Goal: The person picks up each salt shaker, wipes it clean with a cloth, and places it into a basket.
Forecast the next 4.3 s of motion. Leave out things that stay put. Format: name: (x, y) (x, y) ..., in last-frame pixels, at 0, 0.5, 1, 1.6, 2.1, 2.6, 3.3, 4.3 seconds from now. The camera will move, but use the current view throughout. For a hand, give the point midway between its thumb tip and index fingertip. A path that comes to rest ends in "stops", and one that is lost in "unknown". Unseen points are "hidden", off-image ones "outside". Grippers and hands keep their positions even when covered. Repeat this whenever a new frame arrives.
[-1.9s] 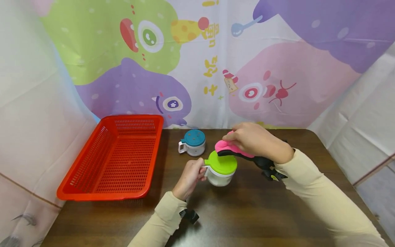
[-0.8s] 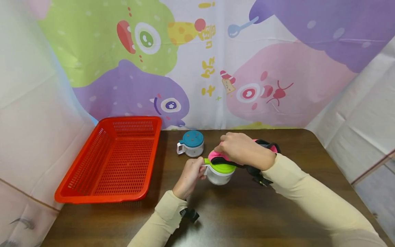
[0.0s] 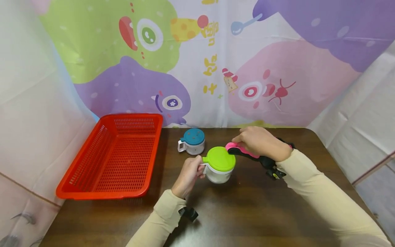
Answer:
salt shaker with green lid: (219, 165) (221, 167) (221, 167) (222, 172) (220, 174) (217, 170) (216, 167) (220, 169)
pink and black cloth: (242, 151) (237, 151) (230, 152) (223, 158) (221, 164) (225, 169) (232, 169) (240, 162)
right hand: (233, 146) (227, 143) (222, 147) (217, 152) (218, 159) (221, 164) (227, 162) (230, 155)

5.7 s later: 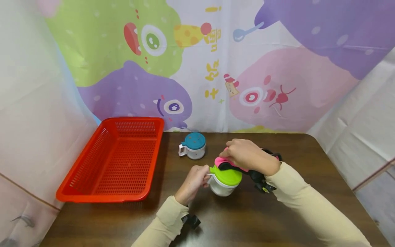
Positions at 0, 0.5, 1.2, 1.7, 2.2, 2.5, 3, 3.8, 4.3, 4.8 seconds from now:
salt shaker with green lid: (225, 180) (225, 182) (223, 186) (219, 178) (217, 175) (218, 173) (218, 173) (216, 170) (215, 167) (210, 163)
pink and black cloth: (228, 164) (222, 166) (221, 171) (224, 174) (228, 174) (233, 172) (240, 171) (248, 170) (251, 172) (254, 174)
left hand: (204, 171) (204, 172) (203, 172) (203, 171) (203, 170) (201, 169) (200, 170) (196, 168) (193, 166) (189, 164)
right hand: (222, 158) (219, 162) (218, 169) (221, 172) (225, 171) (228, 168) (233, 166) (238, 162) (242, 164) (245, 165)

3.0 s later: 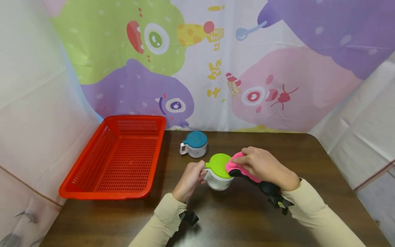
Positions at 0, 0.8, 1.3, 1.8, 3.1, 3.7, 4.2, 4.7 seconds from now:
salt shaker with green lid: (219, 172) (218, 168) (216, 165) (211, 162) (202, 147) (194, 138) (187, 135) (171, 129)
pink and black cloth: (241, 169) (249, 169) (252, 171) (255, 173) (257, 177) stops
left hand: (201, 168) (198, 167) (195, 164) (190, 162) (180, 148) (173, 139) (166, 137) (152, 132)
right hand: (234, 164) (239, 161) (243, 163) (246, 164) (249, 169) stops

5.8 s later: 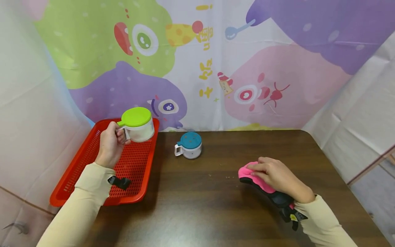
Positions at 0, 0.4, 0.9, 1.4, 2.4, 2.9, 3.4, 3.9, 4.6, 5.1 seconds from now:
salt shaker with green lid: (138, 124) (131, 124) (122, 125) (116, 129) (113, 134) (115, 135) hidden hidden (116, 139) (117, 138)
left hand: (120, 130) (114, 130) (107, 131) (104, 133) (104, 136) (106, 135) unknown

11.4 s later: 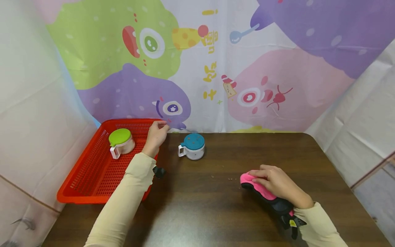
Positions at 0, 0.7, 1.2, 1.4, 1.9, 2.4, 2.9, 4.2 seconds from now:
left hand: (167, 125) (174, 128) (178, 131) (178, 134) (179, 138) (179, 142) (181, 146) (187, 153)

